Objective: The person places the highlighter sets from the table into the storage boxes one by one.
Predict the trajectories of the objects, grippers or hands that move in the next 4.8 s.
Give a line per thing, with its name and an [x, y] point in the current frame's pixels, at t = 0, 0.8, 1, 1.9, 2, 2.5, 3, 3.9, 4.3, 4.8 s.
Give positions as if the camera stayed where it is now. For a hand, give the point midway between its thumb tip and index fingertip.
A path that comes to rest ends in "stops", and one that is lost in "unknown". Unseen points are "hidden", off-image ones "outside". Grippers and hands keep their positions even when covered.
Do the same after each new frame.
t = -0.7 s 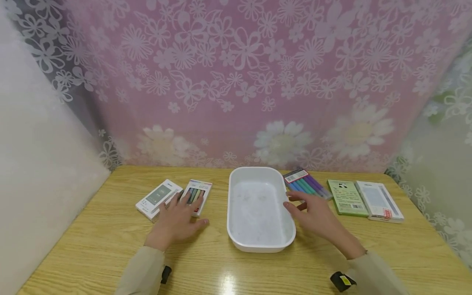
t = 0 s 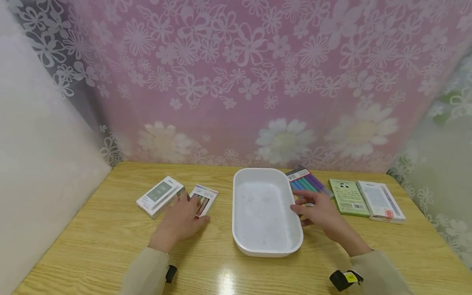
white highlighter box with rainbow window: [199, 202] [201, 202] [201, 202] [202, 196] [205, 196] [220, 198] [235, 197] [255, 202] [258, 204] [261, 212]
left hand: [209, 215] [215, 201] [213, 202] [214, 196] [217, 196] [232, 199] [244, 200] [265, 207] [270, 210] [274, 217]

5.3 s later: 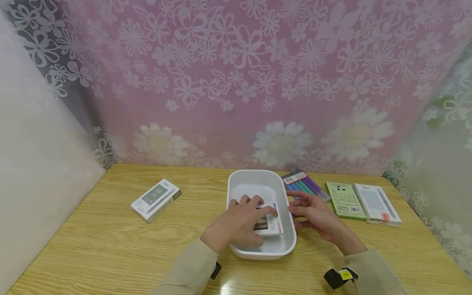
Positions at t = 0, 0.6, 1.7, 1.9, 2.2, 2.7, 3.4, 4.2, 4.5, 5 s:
left hand: [273, 225] [273, 231] [279, 217] [277, 214] [271, 210] [256, 208] [230, 202] [200, 192] [192, 191] [187, 193]

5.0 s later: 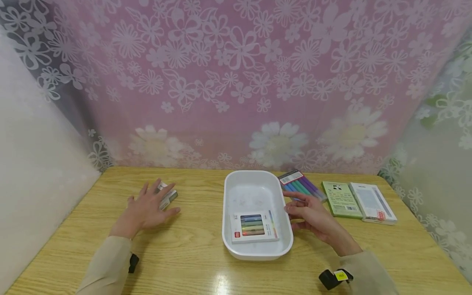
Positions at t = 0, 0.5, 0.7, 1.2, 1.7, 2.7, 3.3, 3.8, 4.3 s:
white highlighter box with gray-green panel: [153, 202] [154, 202] [154, 203] [157, 204] [166, 197] [194, 185] [211, 182] [224, 180] [236, 178]
left hand: [183, 195] [179, 195] [178, 196] [180, 200] [187, 194] [214, 186] [230, 184] [241, 186] [252, 185]

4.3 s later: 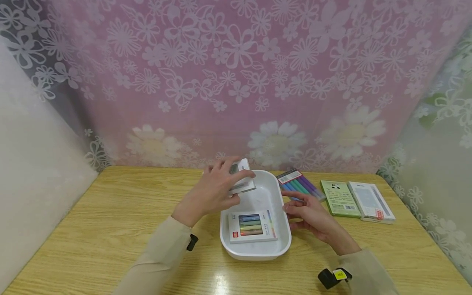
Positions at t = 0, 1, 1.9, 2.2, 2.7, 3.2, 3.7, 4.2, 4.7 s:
white highlighter box with gray-green panel: [233, 179] [247, 183] [249, 190] [250, 193] [249, 197] [249, 198] [249, 200] stops
left hand: [250, 185] [266, 189] [268, 196] [267, 198] [268, 201] [268, 203] [268, 208] [263, 208] [252, 206]

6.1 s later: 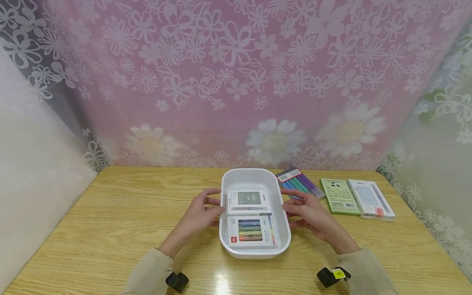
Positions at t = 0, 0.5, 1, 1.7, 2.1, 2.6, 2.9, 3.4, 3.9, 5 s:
right hand: [286, 197] [286, 196] [286, 198] [294, 196] [302, 190] [300, 185] [296, 186] [295, 187] [296, 186] [303, 182]

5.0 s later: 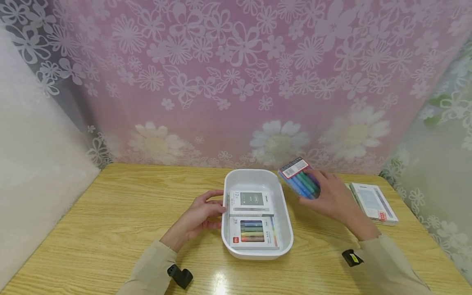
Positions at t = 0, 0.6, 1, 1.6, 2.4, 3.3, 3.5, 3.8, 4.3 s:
clear pack of purple, green and blue highlighters: [303, 181] [291, 183] [280, 190] [265, 203] [258, 219] [254, 227] stops
right hand: [306, 184] [296, 188] [286, 197] [272, 210] [264, 225] [262, 234] [262, 234] [261, 226] [279, 210]

